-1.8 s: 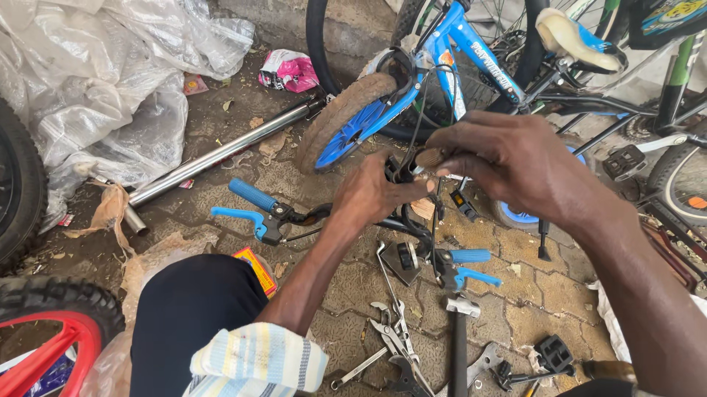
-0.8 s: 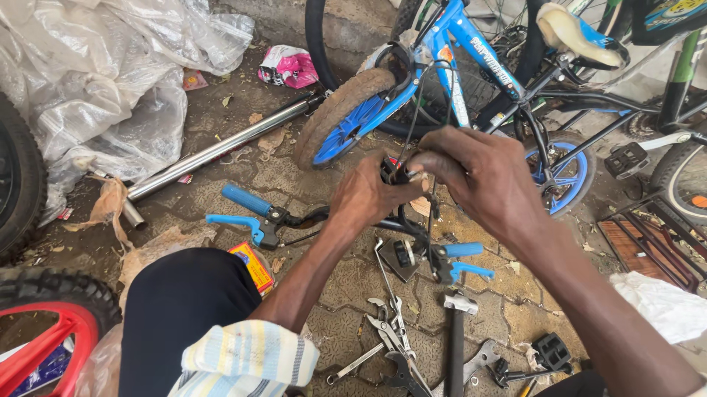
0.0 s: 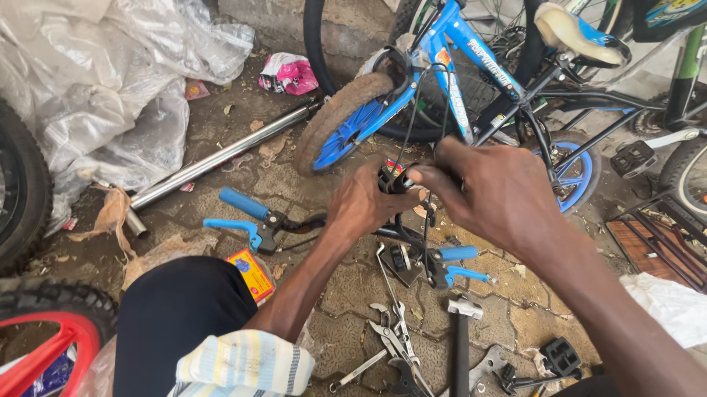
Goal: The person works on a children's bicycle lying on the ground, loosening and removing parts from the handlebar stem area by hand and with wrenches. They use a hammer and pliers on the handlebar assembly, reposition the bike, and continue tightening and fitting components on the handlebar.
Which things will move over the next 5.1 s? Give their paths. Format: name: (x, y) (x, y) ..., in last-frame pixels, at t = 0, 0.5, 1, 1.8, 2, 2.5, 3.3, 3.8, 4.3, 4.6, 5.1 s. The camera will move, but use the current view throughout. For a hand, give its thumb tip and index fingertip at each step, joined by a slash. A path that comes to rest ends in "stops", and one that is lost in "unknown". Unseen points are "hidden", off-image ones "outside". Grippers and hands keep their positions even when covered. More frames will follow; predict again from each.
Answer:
black handlebar with blue grips and stem: (370, 225) (404, 204) (408, 153) (422, 178) (420, 180) (421, 182) (411, 177) (418, 184) (441, 206) (445, 214) (440, 211)
left hand: (422, 199)/(393, 174) (411, 148)/(404, 154) (343, 128)/(389, 150) (374, 121)/(342, 120) (375, 122)/(349, 122) (375, 125)/(361, 124) (362, 126)/(339, 122) (373, 126)/(347, 124) (403, 129)/(394, 128) (417, 133)/(399, 125) (411, 132)/(393, 128)
right hand: (423, 184)/(452, 165) (420, 291)/(423, 299) (410, 173)/(405, 173) (432, 182)/(424, 195) (432, 183)/(426, 197) (427, 188)/(426, 204) (406, 211)/(419, 201) (408, 214)/(417, 193) (433, 225)/(431, 225) (434, 229)/(432, 229) (426, 227)/(425, 229)

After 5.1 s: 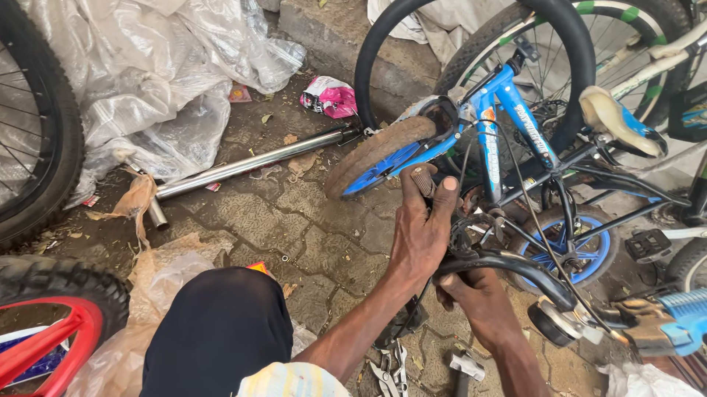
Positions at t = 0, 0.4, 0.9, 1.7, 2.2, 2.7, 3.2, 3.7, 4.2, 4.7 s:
black handlebar with blue grips and stem: (462, 261) (461, 264) (472, 264) (467, 269) (466, 269) (456, 268) (453, 272) (448, 270) (443, 262) (457, 269)
left hand: (453, 180)/(432, 171) (474, 190)/(440, 172) (492, 193)/(473, 198) (495, 197)/(462, 209) (490, 194)/(452, 163) (489, 194)/(446, 152) (497, 206)/(467, 176) (497, 218)/(475, 180) (465, 174)/(475, 159) (470, 173)/(477, 167)
right hand: (441, 273)/(438, 274) (441, 277)/(436, 278) (477, 255)/(480, 246) (462, 270)/(465, 262) (449, 270)/(453, 259) (441, 271)/(446, 259) (447, 272)/(453, 260) (442, 264)/(461, 228) (439, 268)/(440, 220) (472, 255)/(477, 251)

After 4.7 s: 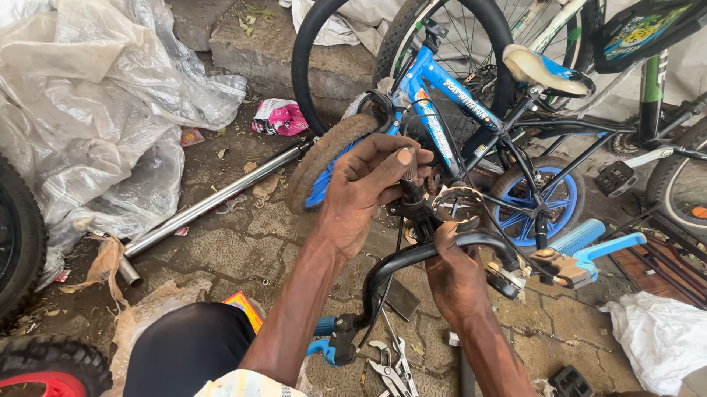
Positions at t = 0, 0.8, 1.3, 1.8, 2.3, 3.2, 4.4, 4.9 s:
black handlebar with blue grips and stem: (425, 249) (424, 249) (430, 250) (427, 249) (461, 254) (504, 333) (384, 271) (405, 287)
left hand: (403, 156)/(411, 149) (400, 151)/(404, 140) (409, 160)/(413, 146) (377, 138)/(396, 144) (425, 188)/(432, 209) (410, 347)/(399, 331) (302, 269)/(293, 258) (318, 276)/(310, 264)
right hand: (442, 232)/(447, 227) (449, 224)/(443, 217) (465, 217)/(445, 216) (473, 213)/(448, 208) (522, 217)/(470, 203) (586, 263)/(561, 294) (443, 194)/(445, 198) (460, 197)/(459, 195)

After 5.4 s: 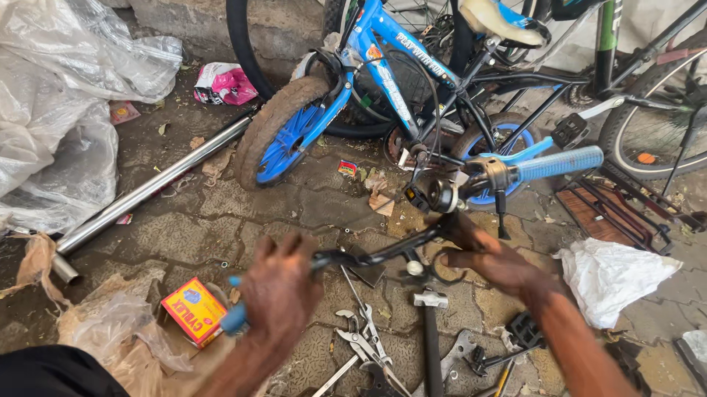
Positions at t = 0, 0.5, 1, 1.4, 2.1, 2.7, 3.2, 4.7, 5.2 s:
black handlebar with blue grips and stem: (403, 248) (453, 227) (462, 167) (461, 161) (477, 140) (558, 128) (570, 147) outside (534, 21)
blue children's bicycle: (414, 94) (414, 94) (414, 94) (414, 94) (414, 94) (414, 94) (412, 97) (394, 149) (396, 152)
left hand: (312, 271)/(310, 247) (433, 296)/(408, 266) (494, 246)/(458, 209) (473, 222)/(464, 214) (525, 166)/(532, 192) (383, 151)/(381, 138) (415, 60)/(418, 46) (429, 181)/(431, 121) (426, 175)/(430, 130)
right hand: (448, 256)/(433, 219) (553, 180)/(517, 170) (604, 40)/(522, 47) (515, 140)/(505, 98) (455, 138)/(465, 107) (519, 113)/(533, 105) (529, 139)/(545, 136) outside (485, 44)/outside

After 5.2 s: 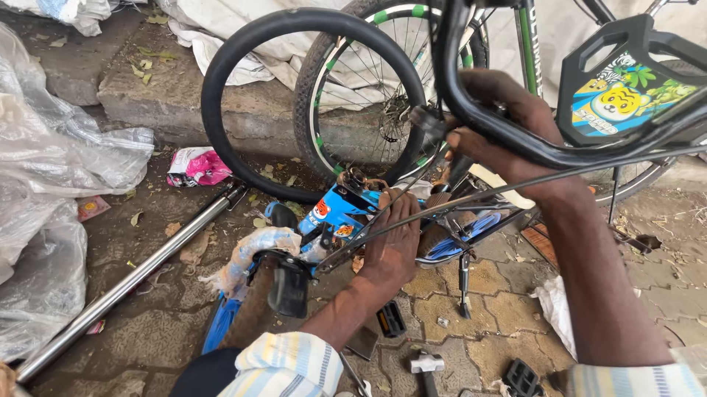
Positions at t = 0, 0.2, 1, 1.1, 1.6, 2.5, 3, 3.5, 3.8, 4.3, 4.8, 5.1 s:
black handlebar with blue grips and stem: (492, 121) (516, 116) (504, 83) (493, 83) (485, 55) (471, 102) (488, 106) (496, 107) (494, 118) (527, 119) (488, 79) (504, 111)
blue children's bicycle: (381, 226) (380, 227) (393, 234) (389, 235) (401, 218) (388, 238) (385, 236) (383, 237) (387, 217) (386, 225) (392, 223) (386, 236)
left hand: (409, 238)/(408, 196) (392, 218)/(403, 187) (416, 239)/(430, 198) (414, 249)/(426, 200) (475, 243)/(428, 196) (454, 286)/(419, 218) (434, 276)/(420, 214) (422, 267)/(419, 219) (406, 236)/(394, 220) (381, 172)/(383, 182) (401, 189)/(400, 197) (410, 209)/(406, 197)
right hand: (454, 140)/(457, 80) (494, 164)/(476, 104) (477, 90)/(465, 79) (463, 109)/(451, 83) (468, 87)/(452, 67) (436, 126)/(416, 94) (450, 127)/(434, 91) (453, 122)/(439, 89) (469, 143)/(452, 115) (481, 133)/(479, 106) (448, 115)/(442, 82) (482, 147)/(472, 118)

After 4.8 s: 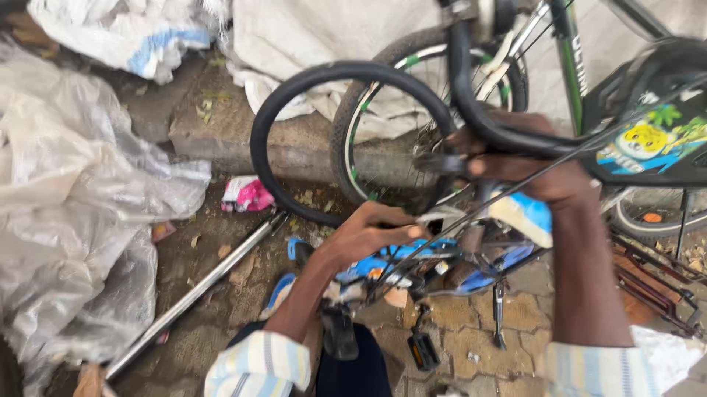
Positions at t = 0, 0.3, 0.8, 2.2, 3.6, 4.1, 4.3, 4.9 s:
black handlebar with blue grips and stem: (508, 138) (525, 167) (478, 164) (471, 176) (487, 173) (492, 174) (491, 175) (501, 153)
left hand: (423, 235)/(424, 239) (433, 252)/(431, 237) (440, 253)/(428, 231) (390, 211)/(403, 216) (419, 228)/(415, 219) (419, 228)/(414, 223) (419, 226)/(414, 222) (373, 207)/(399, 215)
right hand: (468, 171)/(463, 138) (503, 200)/(494, 171) (440, 198)/(435, 167) (408, 175)/(417, 158) (421, 171)/(483, 92) (425, 166)/(489, 95) (426, 167)/(491, 98) (447, 162)/(450, 132)

